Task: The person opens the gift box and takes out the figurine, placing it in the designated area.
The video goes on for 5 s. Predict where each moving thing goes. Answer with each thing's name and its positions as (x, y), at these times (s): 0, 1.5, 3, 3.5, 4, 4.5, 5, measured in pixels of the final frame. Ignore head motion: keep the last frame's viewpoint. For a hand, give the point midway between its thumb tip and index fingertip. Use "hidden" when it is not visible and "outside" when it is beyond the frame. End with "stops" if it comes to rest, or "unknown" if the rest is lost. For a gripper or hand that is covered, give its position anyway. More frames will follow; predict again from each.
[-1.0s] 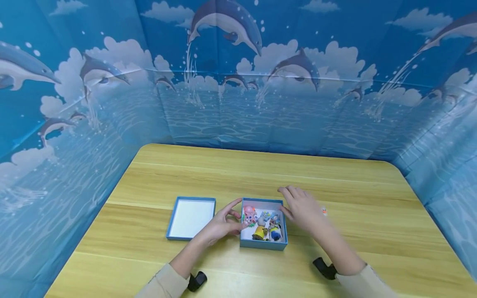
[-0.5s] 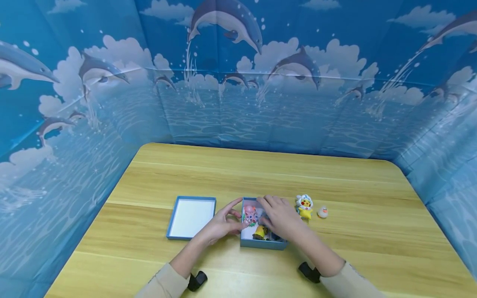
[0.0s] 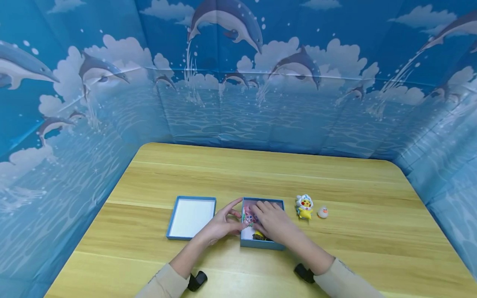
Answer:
pink and green figurine: (250, 219) (248, 218) (262, 213) (281, 204) (301, 201) (320, 198) (336, 200)
right hand: (258, 217) (256, 219) (269, 210) (289, 203) (311, 200) (331, 198) (346, 199)

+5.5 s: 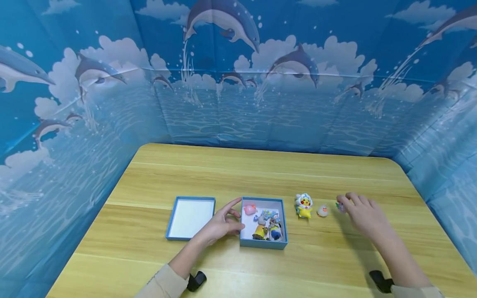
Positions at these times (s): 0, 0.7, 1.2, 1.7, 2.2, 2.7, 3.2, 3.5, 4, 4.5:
pink and green figurine: (341, 207) (340, 218) stops
right hand: (351, 205) (349, 213) (349, 212) (347, 211) (349, 212) (342, 215) (344, 214) (344, 214) (344, 205) (314, 199)

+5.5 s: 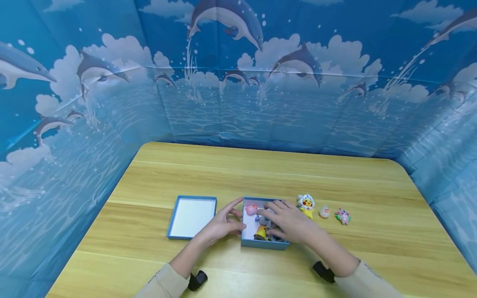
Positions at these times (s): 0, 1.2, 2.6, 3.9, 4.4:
right hand: (268, 223) (265, 234) (262, 229) (259, 235) (259, 235)

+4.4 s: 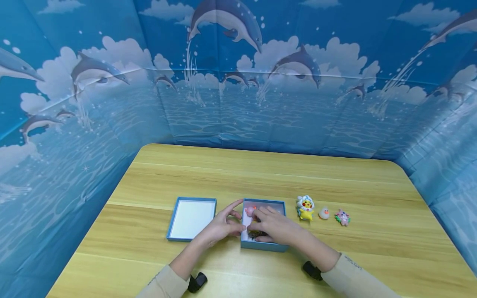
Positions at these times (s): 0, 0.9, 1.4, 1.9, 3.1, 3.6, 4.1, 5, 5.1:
yellow and dark brown figurine: (256, 234) (261, 219) (259, 217) (257, 218) (266, 213) (289, 203) (311, 201) (347, 205) (351, 206)
right hand: (258, 236) (265, 226) (263, 224) (260, 223) (270, 219) (291, 209) (314, 206) (351, 212) (354, 212)

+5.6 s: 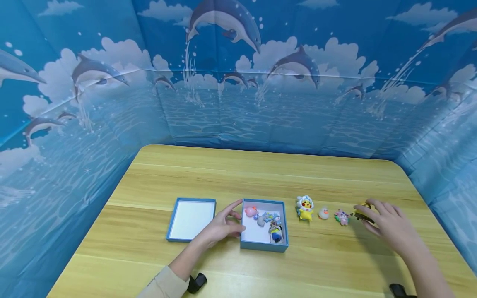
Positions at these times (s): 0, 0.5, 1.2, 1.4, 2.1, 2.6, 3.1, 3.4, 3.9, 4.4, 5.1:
yellow and dark brown figurine: (364, 213) (367, 215) (367, 221) (366, 221) (365, 222) (365, 222) (366, 223) stops
right hand: (366, 216) (371, 218) (370, 225) (366, 224) (369, 225) (369, 225) (368, 224) (368, 224) (368, 223) (348, 206) (293, 203)

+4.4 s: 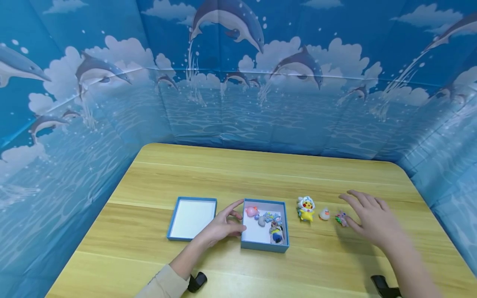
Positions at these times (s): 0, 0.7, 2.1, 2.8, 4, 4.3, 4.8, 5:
blue and yellow figurine: (277, 234) (277, 234) (276, 235) (275, 234) (272, 225) (276, 221) (292, 223) (298, 226)
right hand: (350, 207) (295, 204) (276, 231) (276, 232) (274, 224) (278, 220) (293, 223) (300, 225)

